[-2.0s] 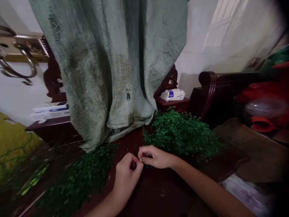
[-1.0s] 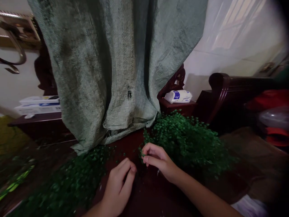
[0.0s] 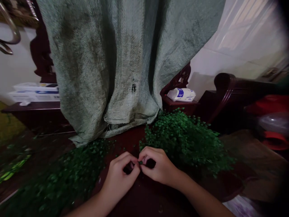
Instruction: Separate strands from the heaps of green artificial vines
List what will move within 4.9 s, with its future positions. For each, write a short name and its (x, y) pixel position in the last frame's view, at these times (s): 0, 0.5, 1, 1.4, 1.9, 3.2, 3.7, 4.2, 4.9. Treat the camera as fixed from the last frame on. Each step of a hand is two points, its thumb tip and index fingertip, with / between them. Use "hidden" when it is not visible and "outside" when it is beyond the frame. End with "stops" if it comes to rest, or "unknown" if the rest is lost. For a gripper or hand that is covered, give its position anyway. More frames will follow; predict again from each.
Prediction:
green artificial vine strand: (140, 163) (139, 165) (138, 166) (138, 168) (144, 155) (144, 147) (143, 147) (141, 150) (140, 161)
left hand: (136, 163)/(140, 168) (134, 166)/(134, 174) (134, 166)/(132, 173) (135, 169)/(133, 175) (138, 174)/(139, 181) (158, 214)/outside unknown
right hand: (143, 166)/(140, 164) (143, 170)/(138, 171) (142, 171)/(138, 175) (141, 172)/(137, 176) (147, 158)/(142, 157) (146, 152)/(143, 144) (143, 155)/(139, 141) (144, 153)/(142, 150) (143, 168)/(144, 166)

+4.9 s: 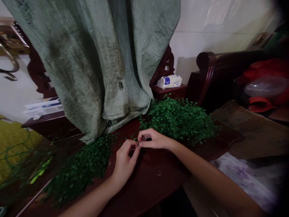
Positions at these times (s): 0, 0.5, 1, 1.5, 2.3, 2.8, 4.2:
green artificial vine strand: (137, 142) (138, 145) (138, 153) (138, 156) (141, 150) (140, 151) (143, 145)
left hand: (139, 147)/(140, 148) (140, 146)/(140, 146) (140, 152)/(141, 155) (140, 154)/(139, 159) (140, 152)/(141, 154) (142, 152)/(142, 154) (133, 146)/(137, 143)
right hand: (139, 146)/(140, 145) (142, 144)/(141, 145) (144, 150)/(145, 151) (144, 152)/(145, 153) (145, 139)/(143, 138) (142, 132)/(131, 127) (141, 142)/(138, 144)

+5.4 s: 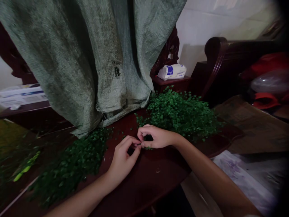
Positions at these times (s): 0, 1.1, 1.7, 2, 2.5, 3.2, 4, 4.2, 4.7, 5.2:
green artificial vine strand: (143, 146) (141, 150) (143, 147) (143, 148) (144, 146) (140, 139) (140, 148) (141, 148) (144, 146) (144, 133)
left hand: (140, 145)/(142, 147) (140, 150)/(142, 151) (138, 148)/(139, 151) (140, 149)/(143, 151) (127, 142)/(129, 135) (134, 144)/(135, 139) (144, 152)/(148, 151) (143, 154)/(148, 153) (147, 164)/(153, 162) (137, 148)/(135, 137)
right hand: (142, 145)/(143, 143) (143, 149)/(146, 145) (142, 143)/(148, 141) (144, 143)/(148, 141) (148, 144)/(144, 142) (148, 141)/(141, 140) (144, 140)/(140, 144) (147, 138)/(141, 141) (145, 133)/(139, 136) (144, 126)/(140, 128)

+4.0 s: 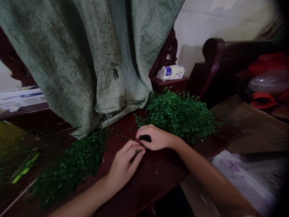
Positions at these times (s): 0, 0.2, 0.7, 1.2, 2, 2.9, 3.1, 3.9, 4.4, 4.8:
green artificial vine strand: (139, 148) (140, 149) (143, 147) (143, 134) (143, 139) (144, 144) (140, 147) (140, 145) (140, 147) (140, 149)
left hand: (142, 153)/(146, 152) (141, 155)/(147, 153) (145, 165)/(152, 162) (136, 148)/(134, 138) (131, 142)/(133, 138) (132, 144)/(134, 147) (135, 145)/(135, 144) (139, 149)/(138, 144) (140, 151)/(139, 147) (140, 151)/(140, 149)
right hand: (143, 141)/(139, 144) (146, 138)/(140, 142) (143, 134)/(137, 137) (142, 127)/(138, 128) (145, 132)/(140, 136) (146, 135)/(144, 138) (140, 155)/(142, 150) (140, 155)/(138, 145) (143, 148)/(139, 147) (144, 150)/(140, 148)

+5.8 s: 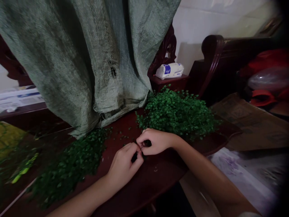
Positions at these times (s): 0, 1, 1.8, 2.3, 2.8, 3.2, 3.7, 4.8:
green artificial vine strand: (142, 151) (138, 150) (137, 148) (136, 143) (136, 142) (137, 141) (132, 137) (128, 145)
left hand: (140, 153)/(140, 158) (141, 154)/(138, 159) (137, 151)/(135, 158) (134, 146)/(135, 154) (135, 145)/(135, 152) (134, 143)/(136, 149) (125, 137)/(129, 140) (128, 145)/(129, 151)
right hand: (143, 151)/(145, 153) (140, 152)/(146, 150) (142, 149)/(147, 149) (137, 137)/(142, 141) (137, 134)/(133, 135) (133, 130)/(130, 128) (125, 118)/(126, 124) (133, 146)/(135, 147)

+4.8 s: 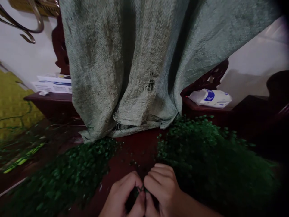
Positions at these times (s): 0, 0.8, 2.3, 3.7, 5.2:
green artificial vine strand: (141, 189) (141, 186) (139, 193) (136, 173) (139, 171)
left hand: (142, 190)/(141, 201) (140, 186)/(140, 196) (141, 192)/(136, 212) (141, 180)/(139, 194) (135, 173)/(138, 168)
right hand: (149, 193)/(151, 198) (146, 196)/(151, 198) (145, 205)/(148, 207) (144, 181)/(134, 159) (144, 175)/(139, 165)

